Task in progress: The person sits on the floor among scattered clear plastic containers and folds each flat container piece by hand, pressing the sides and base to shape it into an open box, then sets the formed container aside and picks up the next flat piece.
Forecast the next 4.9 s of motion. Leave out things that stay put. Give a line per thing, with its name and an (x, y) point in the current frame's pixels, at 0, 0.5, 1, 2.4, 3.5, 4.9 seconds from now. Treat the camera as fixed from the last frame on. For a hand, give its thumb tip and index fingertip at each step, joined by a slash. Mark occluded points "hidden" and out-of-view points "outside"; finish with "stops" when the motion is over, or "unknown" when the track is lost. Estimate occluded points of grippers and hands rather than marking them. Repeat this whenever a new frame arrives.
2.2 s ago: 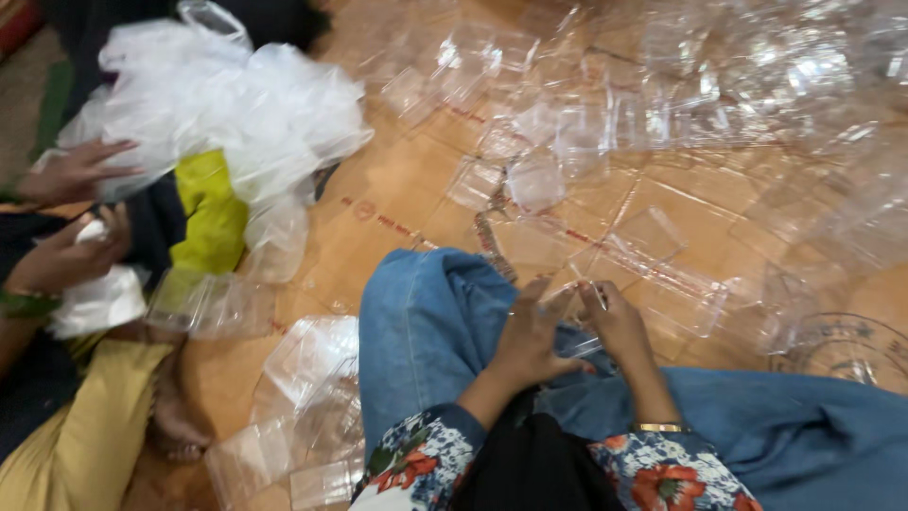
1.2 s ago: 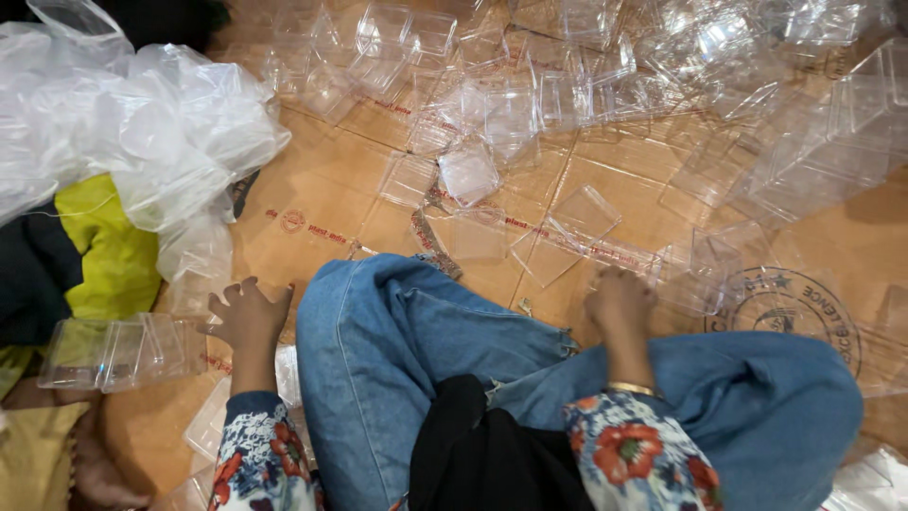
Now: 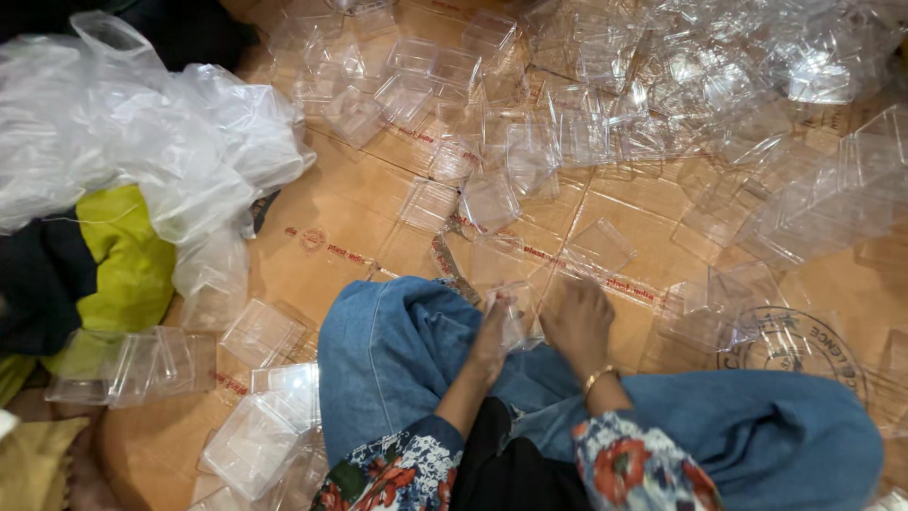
small clear plastic container: (511, 315) (511, 324) (529, 334) (534, 321) (254, 265) (246, 331)
left hand: (498, 295)/(505, 284) (506, 303)/(505, 287) (525, 313)/(518, 290) (534, 332)/(521, 294) (286, 265)/(240, 277) (488, 296)/(525, 275)
right hand: (539, 312)/(564, 279) (552, 291)/(568, 275) (537, 317)/(557, 290) (529, 357)/(560, 288) (586, 286)/(576, 281) (538, 303)/(535, 293)

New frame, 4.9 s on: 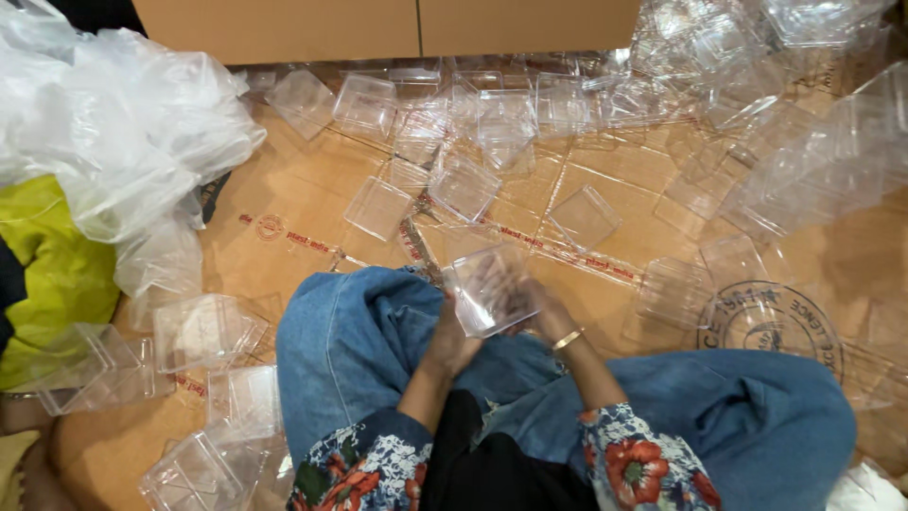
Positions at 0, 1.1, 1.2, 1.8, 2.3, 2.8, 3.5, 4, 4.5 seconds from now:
small clear plastic container: (490, 290) (475, 293) (478, 294) (500, 311) (498, 317) (498, 313) (492, 306) stops
left hand: (453, 292)/(494, 264) (461, 287)/(473, 269) (463, 286)/(478, 270) (489, 304)/(497, 275) (491, 305)/(501, 281) (484, 295)/(503, 282) (482, 293)/(481, 264) (486, 289)/(486, 268) (475, 284)/(478, 266)
right hand: (510, 292)/(508, 279) (543, 281)/(589, 246) (536, 275)/(571, 241) (504, 315)/(510, 277) (501, 326)/(507, 292) (496, 314)/(508, 277) (493, 339)/(525, 271) (504, 306)/(522, 270) (492, 317)/(507, 272)

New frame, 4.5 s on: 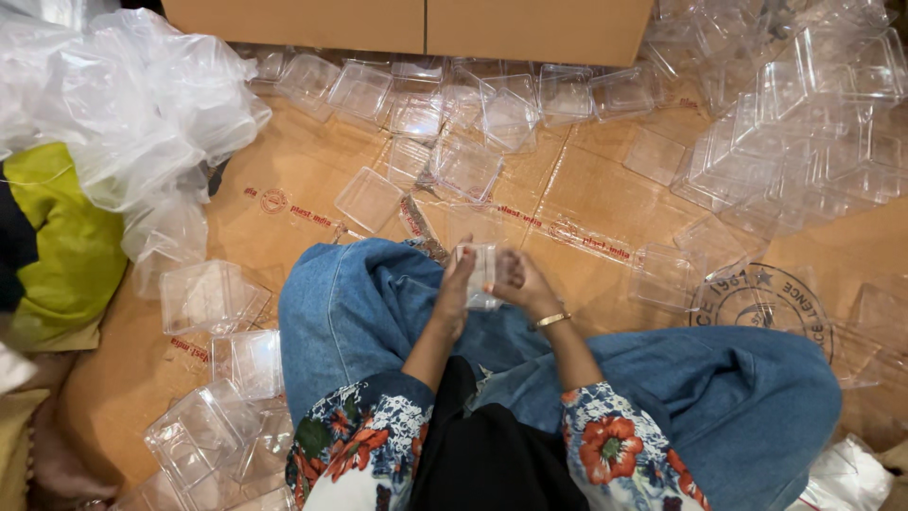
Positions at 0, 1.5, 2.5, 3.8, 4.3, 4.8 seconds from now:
small clear plastic container: (480, 275) (520, 274) (167, 302) hidden hidden hidden
stack of clear plastic containers: (792, 135) (792, 135) (792, 135) (819, 104) (815, 123) (855, 96)
left hand: (469, 252)/(473, 237) (515, 301)/(487, 241) (216, 273)/(115, 264) (681, 168)/(696, 86) (673, 196)/(704, 124) (684, 181)/(717, 101)
right hand: (485, 284)/(501, 244) (558, 236)/(529, 246) (613, 243)/(620, 228) (758, 232)/(763, 212) (750, 234)/(756, 216) (787, 218)/(802, 183)

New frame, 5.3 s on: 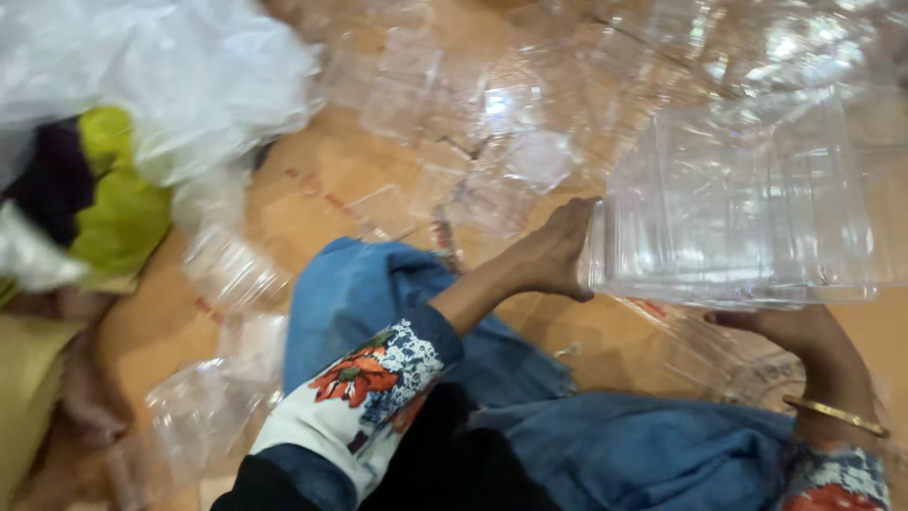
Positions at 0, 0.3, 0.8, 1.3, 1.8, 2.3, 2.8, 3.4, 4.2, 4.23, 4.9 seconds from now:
stack of clear plastic containers: (735, 206) (588, 230) (395, 202) (175, 180) (132, 196) (127, 204) (137, 218) (134, 235) (58, 295) stops
left hand: (589, 296)/(604, 200) (499, 322)/(490, 226) (376, 313)/(339, 217) (231, 300)/(210, 225) (206, 302)/(210, 275) (203, 307)/(210, 279) (198, 312)/(209, 282) (192, 317)/(206, 283) (168, 383)/(120, 325) (171, 391)/(125, 332) (262, 435)/(274, 368)
right hand: (715, 318)/(730, 276) (632, 319)/(636, 282) (511, 274)/(514, 221) (370, 242)/(372, 198) (305, 231)/(291, 184) (302, 231)/(289, 196) (331, 243)/(310, 201) (336, 230)/(306, 213) (487, 260)/(501, 222) (476, 264)/(490, 221) (508, 291)/(514, 280)

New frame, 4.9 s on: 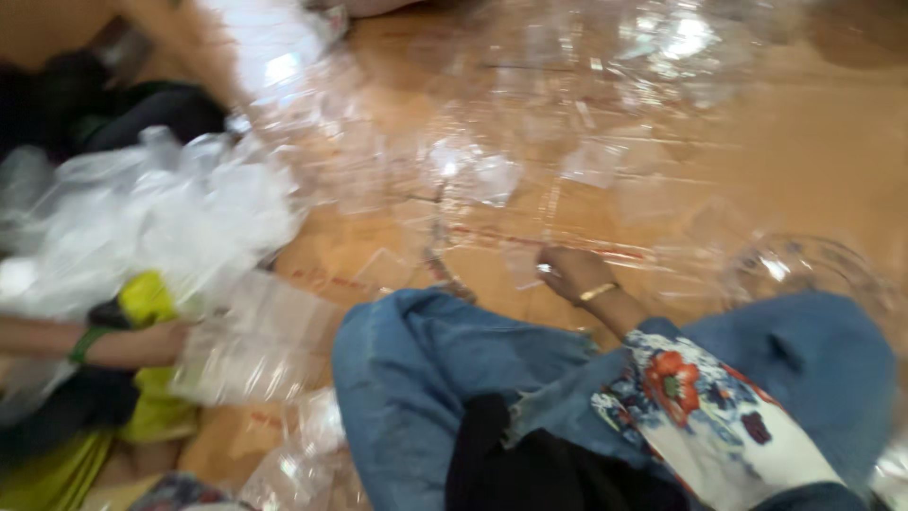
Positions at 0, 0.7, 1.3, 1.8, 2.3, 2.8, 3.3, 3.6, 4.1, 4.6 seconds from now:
small clear plastic container: hidden (686, 223) (496, 301) (491, 298) (535, 307) (535, 299) (534, 298) (533, 299) (534, 299) (528, 293)
left hand: (396, 455)/(385, 390) (526, 334)/(523, 307) (507, 307)/(480, 274) (476, 292)/(500, 285) (530, 314)/(527, 288) (528, 303)/(531, 284) (526, 303)/(526, 282) (527, 299)/(527, 279) (528, 306)/(526, 286) (527, 315)/(519, 279)
right hand: (544, 275)/(545, 264) (661, 249)/(668, 242) (543, 297)/(536, 287) (527, 296)/(550, 247) (552, 286)/(554, 253) (548, 310)/(543, 271) (551, 306)/(549, 264) (549, 294)/(552, 253) (549, 317)/(544, 271) (545, 324)/(537, 265)

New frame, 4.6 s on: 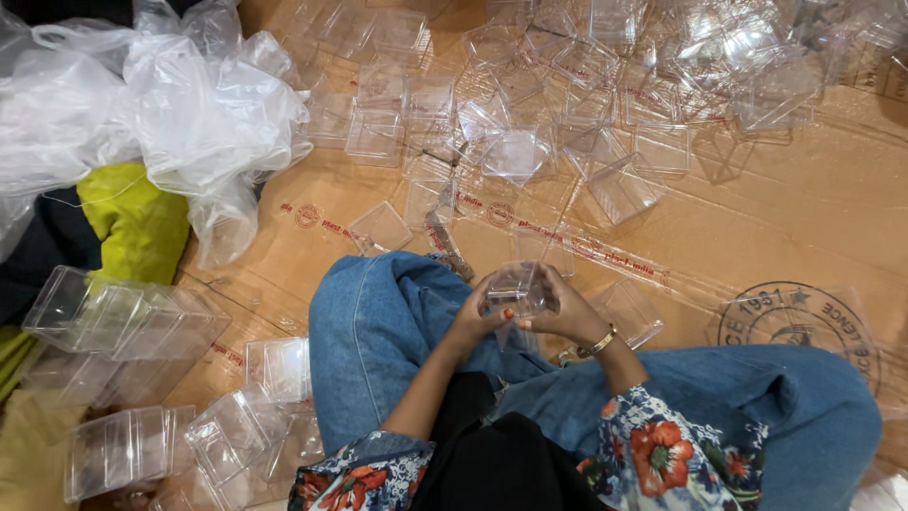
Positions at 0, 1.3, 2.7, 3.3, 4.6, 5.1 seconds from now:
small clear plastic container: (515, 291) (426, 260) (262, 299) stops
small clear plastic container: hidden (539, 254) (557, 286) (550, 261) (505, 299) (500, 295)
left hand: (509, 314)/(508, 273) (459, 275)/(409, 238) (507, 302)/(496, 274) (518, 309)/(471, 249) (496, 283)/(501, 263) (484, 280)/(490, 256)
right hand: (524, 326)/(529, 263) (580, 256)/(587, 230) (570, 295)/(568, 266) (562, 283)/(556, 261) (519, 294)/(538, 253) (510, 315)/(513, 271)

